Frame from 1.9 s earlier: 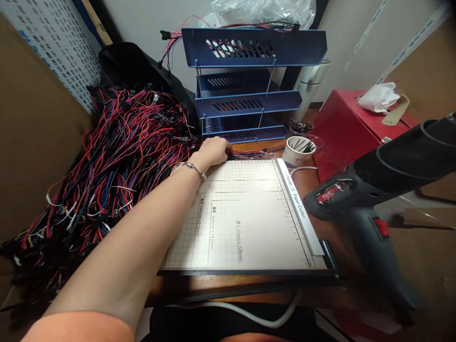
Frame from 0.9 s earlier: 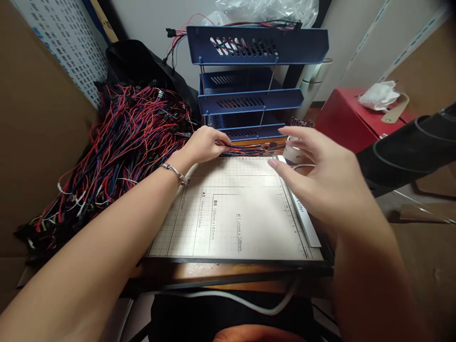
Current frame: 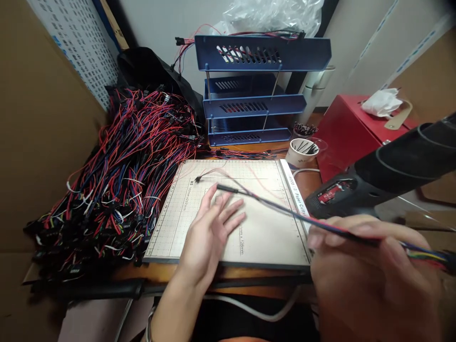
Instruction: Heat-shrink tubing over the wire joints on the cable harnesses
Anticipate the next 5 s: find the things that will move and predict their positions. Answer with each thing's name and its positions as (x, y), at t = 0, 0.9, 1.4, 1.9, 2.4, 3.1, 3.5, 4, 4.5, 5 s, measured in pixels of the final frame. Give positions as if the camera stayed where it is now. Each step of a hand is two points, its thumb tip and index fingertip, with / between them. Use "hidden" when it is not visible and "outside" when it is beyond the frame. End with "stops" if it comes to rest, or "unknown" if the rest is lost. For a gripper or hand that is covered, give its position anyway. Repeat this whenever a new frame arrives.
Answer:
multicolored cable harness with black connectors: (313, 221) (245, 208) (238, 211) (232, 213) (237, 216) (234, 224) stops
left hand: (219, 197)/(219, 185) (238, 212)/(246, 200) (233, 210)/(244, 202) (225, 211)/(236, 205) (240, 221)/(246, 220) (236, 226)/(241, 230) (236, 224)/(245, 228) (234, 225)/(243, 231) (234, 228)/(242, 234) (235, 229)/(241, 227)
right hand: (376, 244)/(352, 250) (252, 210)/(246, 199) unknown

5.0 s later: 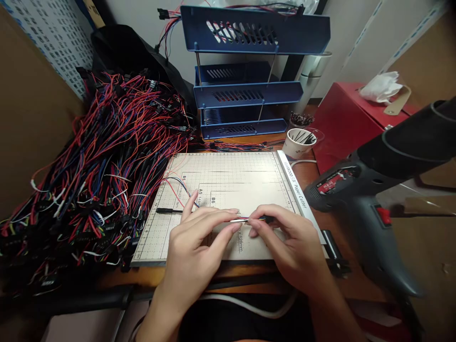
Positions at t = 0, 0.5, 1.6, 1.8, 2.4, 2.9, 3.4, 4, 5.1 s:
multicolored cable harness with black connectors: (231, 219) (230, 220) (220, 214) (219, 213) (218, 213) (219, 213) (218, 213) (222, 212) (223, 215)
left hand: (233, 224)/(240, 222) (231, 224)/(239, 227) (235, 226)/(245, 223) (234, 226)/(242, 227) (232, 225)/(243, 225) (231, 227)/(243, 228) (233, 227)/(242, 226) (229, 227)/(241, 228) (231, 229)/(243, 232)
right hand: (252, 218)/(249, 225) (252, 221)/(249, 225) (248, 228)/(242, 228) (249, 224)/(246, 230) stops

